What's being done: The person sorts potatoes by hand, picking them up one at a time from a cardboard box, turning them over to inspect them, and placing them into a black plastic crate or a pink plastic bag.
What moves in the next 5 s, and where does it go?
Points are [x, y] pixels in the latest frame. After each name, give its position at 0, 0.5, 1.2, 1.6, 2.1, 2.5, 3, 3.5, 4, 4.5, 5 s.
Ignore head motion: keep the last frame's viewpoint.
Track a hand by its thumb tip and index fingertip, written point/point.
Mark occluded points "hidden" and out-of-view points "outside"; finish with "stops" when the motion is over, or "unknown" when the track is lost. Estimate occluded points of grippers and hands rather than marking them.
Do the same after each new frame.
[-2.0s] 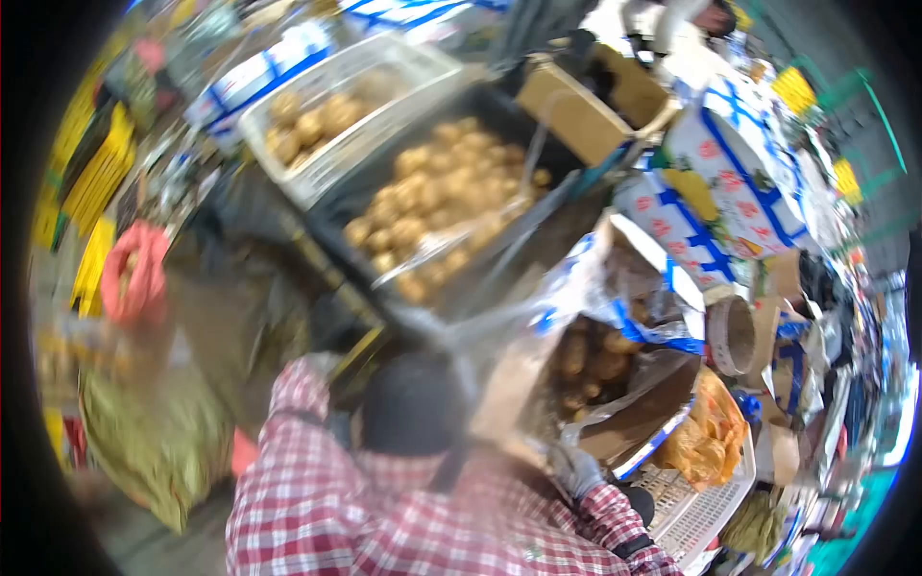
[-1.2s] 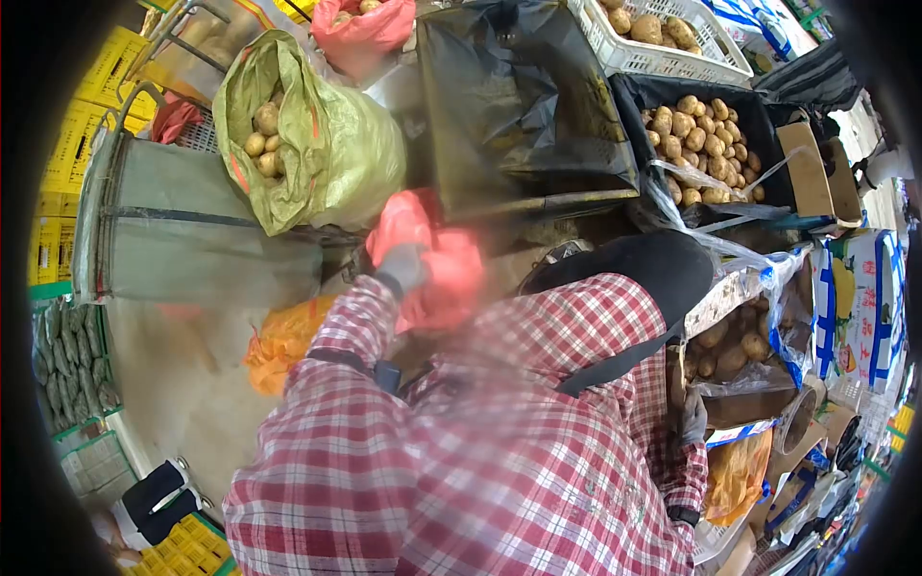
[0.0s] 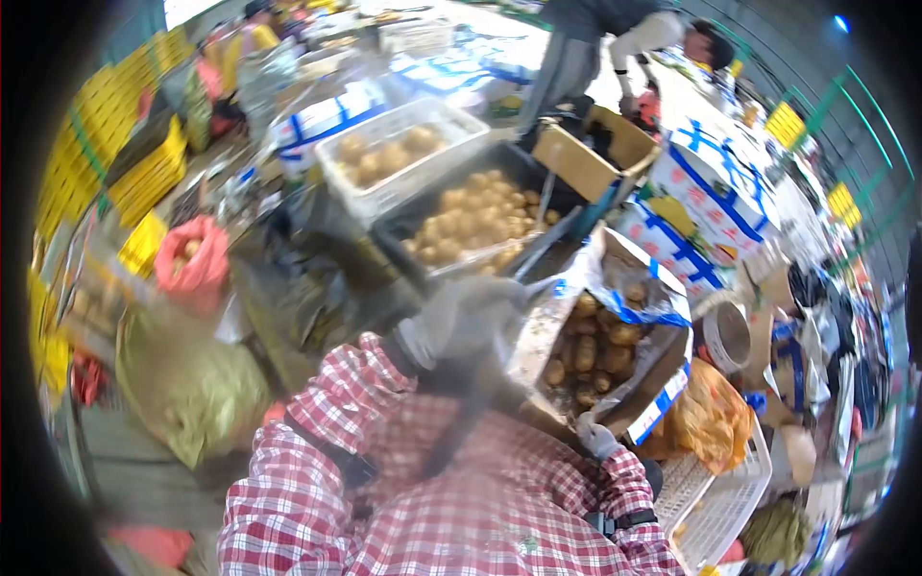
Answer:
left hand: [502, 316]/[517, 298] [554, 324]/[559, 326] [602, 317]/[598, 325] [562, 348]/[567, 353] [314, 289]/[323, 289] unknown
right hand: [581, 428]/[580, 430] [578, 429]/[575, 430] [592, 421]/[592, 415] [627, 410]/[626, 405] [792, 497]/[776, 520] [765, 456]/[758, 464] [715, 424]/[714, 426] outside/[504, 574] unknown

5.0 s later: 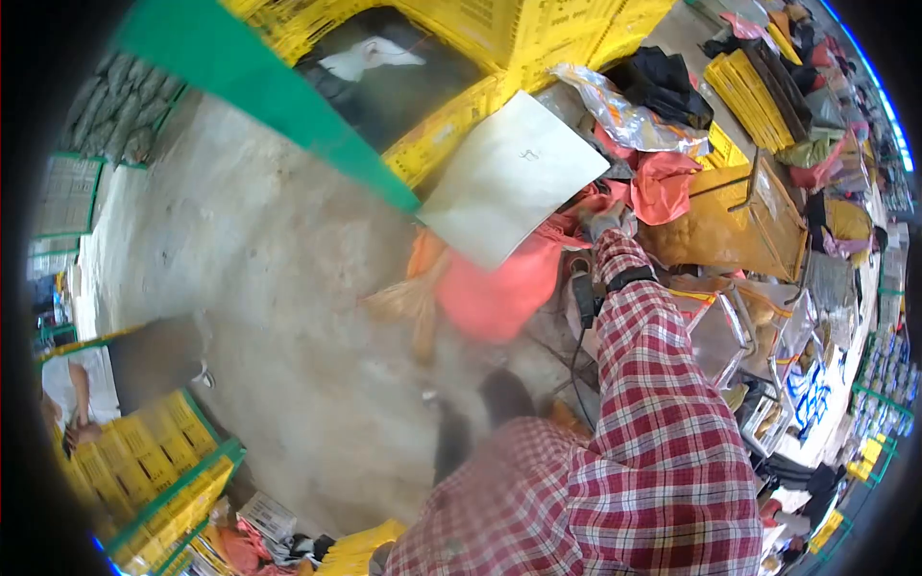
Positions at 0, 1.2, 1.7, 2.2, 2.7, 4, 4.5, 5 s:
red woven sack: [588, 209] outside outside outside outside stops
long red woven sack: hidden [674, 415] [692, 432] [692, 432] [692, 432] outside [790, 249] [736, 433]
left hand: [395, 522]/[398, 522] [602, 546]/[615, 541] outside [677, 555]/[677, 548] [705, 504]/[714, 497] [671, 570]/[682, 553] [729, 333]/[735, 296] [728, 451]/[734, 446]
right hand: [593, 205]/[621, 200] outside outside outside [694, 549]/[700, 545] outside [650, 534]/[657, 526] [557, 566]/[552, 562]

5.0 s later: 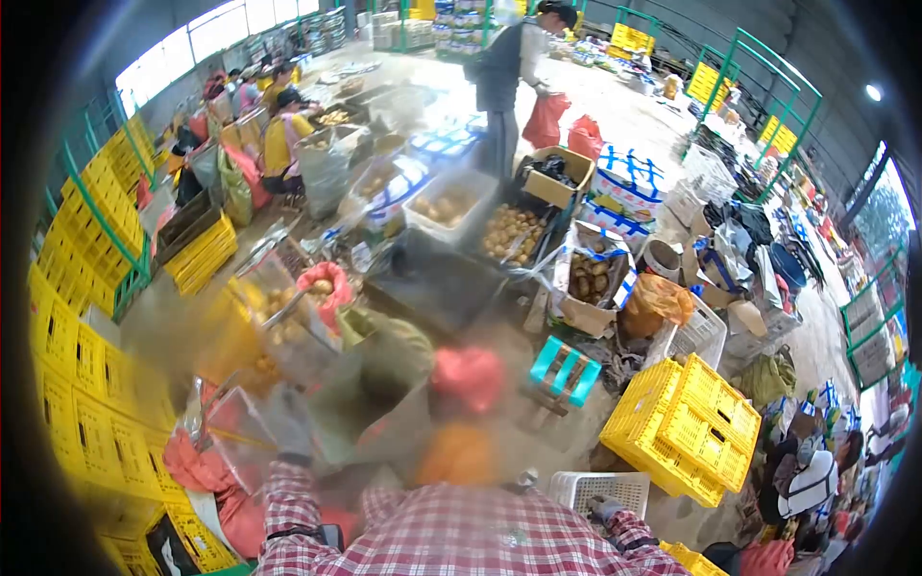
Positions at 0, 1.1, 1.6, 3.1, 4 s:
left hand: [291, 404]/[288, 394] [482, 308]/[479, 311] [570, 253]/[573, 258] [599, 270]/[602, 271] [593, 271]/[592, 275]
right hand: [586, 501]/[588, 501] [631, 355]/[631, 362] [603, 290]/[603, 296] [599, 285]/[608, 273] [600, 277]/[598, 277]

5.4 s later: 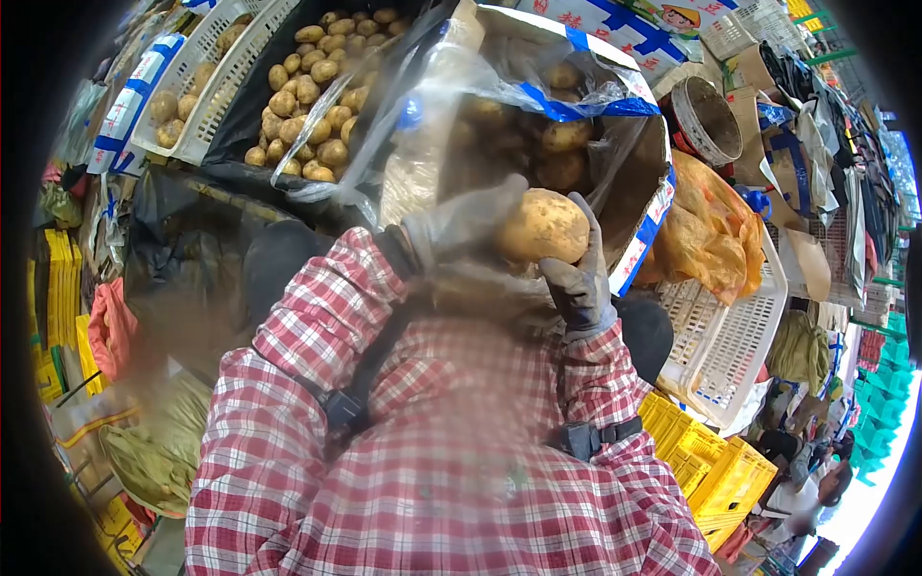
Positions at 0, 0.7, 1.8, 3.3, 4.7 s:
large oblong potato: [542, 228] [546, 235] [511, 277] [217, 462] hidden
left hand: [531, 178]/[543, 204] [537, 210]/[549, 216] [501, 267]/[516, 278] [210, 463]/[209, 445] [181, 316]/[200, 309]
right hand: [553, 263]/[570, 199] [576, 239]/[568, 211] [532, 303]/[558, 226] [491, 287]/[487, 266] [490, 288]/[490, 279]

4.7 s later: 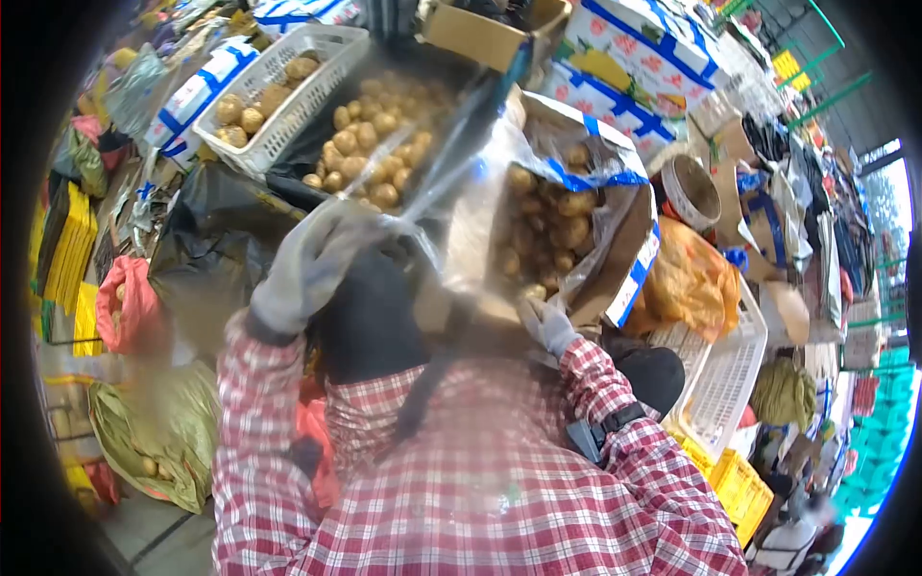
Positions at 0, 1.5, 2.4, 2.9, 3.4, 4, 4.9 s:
small oval potato: hidden [571, 252] [549, 270] [545, 259] [522, 211] hidden hidden
left hand: [358, 232]/[371, 235] [565, 257]/[561, 245] [561, 234]/[558, 255] [533, 220]/[533, 226] [514, 191]/[522, 186] [519, 177]/[525, 161] [400, 105]/[414, 82]
right hand: [521, 309]/[520, 304] [571, 270]/[577, 239] [565, 272]/[560, 251] [554, 284]/[563, 241] [549, 243]/[547, 230] [520, 286]/[525, 277] [522, 334]/[529, 317]

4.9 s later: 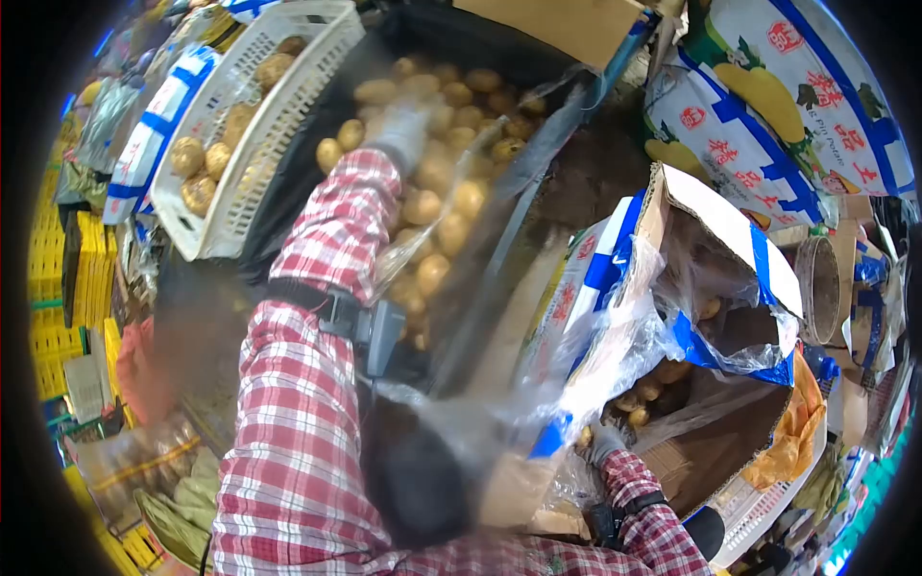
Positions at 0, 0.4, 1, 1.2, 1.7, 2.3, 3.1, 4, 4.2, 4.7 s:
strip of clear tape: [425, 230] [425, 230] [425, 230] [425, 230] [412, 247] [357, 432] hidden hidden hidden hidden
left hand: [418, 138]/[439, 92] [429, 118]/[432, 116] [424, 148]/[425, 135] [430, 137]/[432, 131] [461, 142]/[451, 137] [356, 548]/[354, 546] outside [650, 547]/[659, 506] [665, 523]/[659, 521] [652, 543]/[662, 517]
right hand: [576, 450]/[588, 425] [575, 448]/[589, 421] [570, 444]/[581, 422] [571, 448]/[580, 429] [577, 447]/[589, 423] [576, 447]/[592, 419] outside/[681, 526] [625, 569]/[670, 528] outside/[671, 544] [638, 565]/[670, 519]

